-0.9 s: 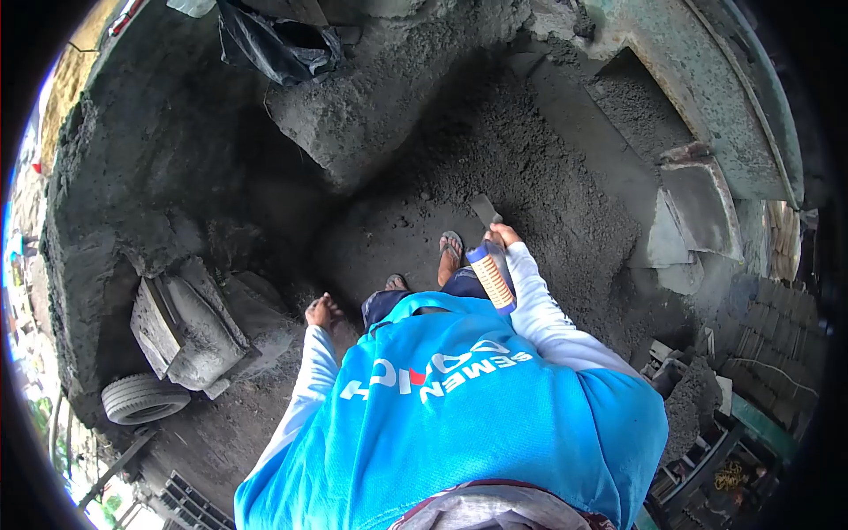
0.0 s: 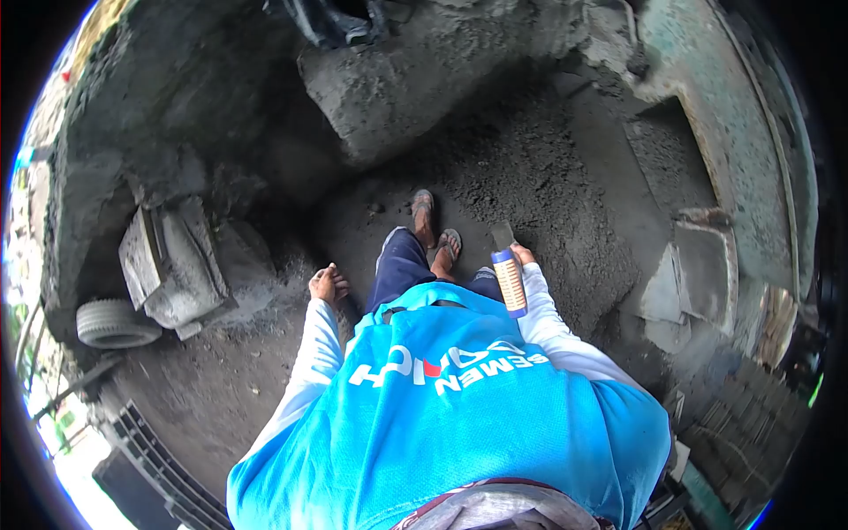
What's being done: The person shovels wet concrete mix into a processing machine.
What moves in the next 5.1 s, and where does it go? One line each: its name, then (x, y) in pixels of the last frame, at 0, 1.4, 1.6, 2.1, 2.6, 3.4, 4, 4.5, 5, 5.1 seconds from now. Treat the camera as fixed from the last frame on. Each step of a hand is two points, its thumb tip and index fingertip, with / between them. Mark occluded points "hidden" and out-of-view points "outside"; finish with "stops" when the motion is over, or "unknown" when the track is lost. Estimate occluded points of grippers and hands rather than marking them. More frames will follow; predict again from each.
shovel with wooden shaft and blue-orange grip: (505, 254) (404, 237) (381, 243) (276, 291) (209, 307) (323, 290) (302, 304) (274, 333) (269, 354) (271, 349)
metal scraping trowel: hidden hidden hidden hidden hidden hidden (382, 152) (286, 217) (281, 213) (280, 249)
left hand: (333, 265)/(335, 274) (400, 209)/(398, 214) (358, 218)/(360, 223) (249, 276)/(259, 285) (196, 293)/(198, 297) (334, 282)/(326, 287) (316, 302)/(307, 300) (280, 328)/(273, 320) (273, 353)/(271, 343) (274, 350)/(271, 340)
right hand: (508, 243)/(507, 247) (501, 301)/(486, 282) (589, 302)/(574, 261) (454, 217)/(461, 198) (399, 66)/(403, 59) (389, 4)/(400, 3) (404, 171)/(403, 148) (292, 196)/(294, 185) (284, 207)/(285, 196) (285, 227)/(284, 216)

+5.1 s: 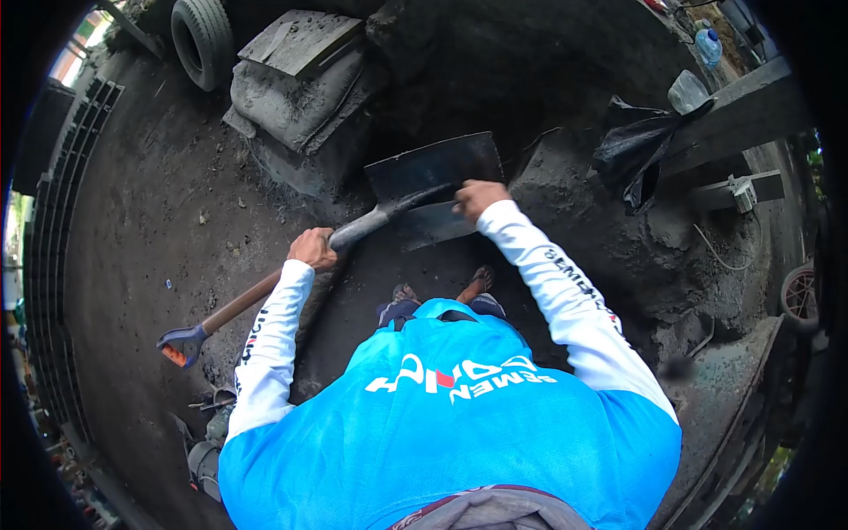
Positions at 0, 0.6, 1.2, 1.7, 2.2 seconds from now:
shovel with wooden shaft and blue-orange grip: (322, 246) (307, 249) (323, 258) (336, 262) (329, 259)
metal scraping trowel: (435, 212) (460, 213) (463, 211) (440, 202) (467, 204)
left hand: (325, 251)/(330, 241) (312, 254)/(315, 242) (328, 270)/(332, 256) (342, 271)/(345, 257) (334, 265)/(336, 253)
right hand: (461, 210)/(467, 203) (473, 211)/(478, 205) (479, 209)/(485, 204) (463, 200)/(468, 194) (472, 210)/(477, 201)

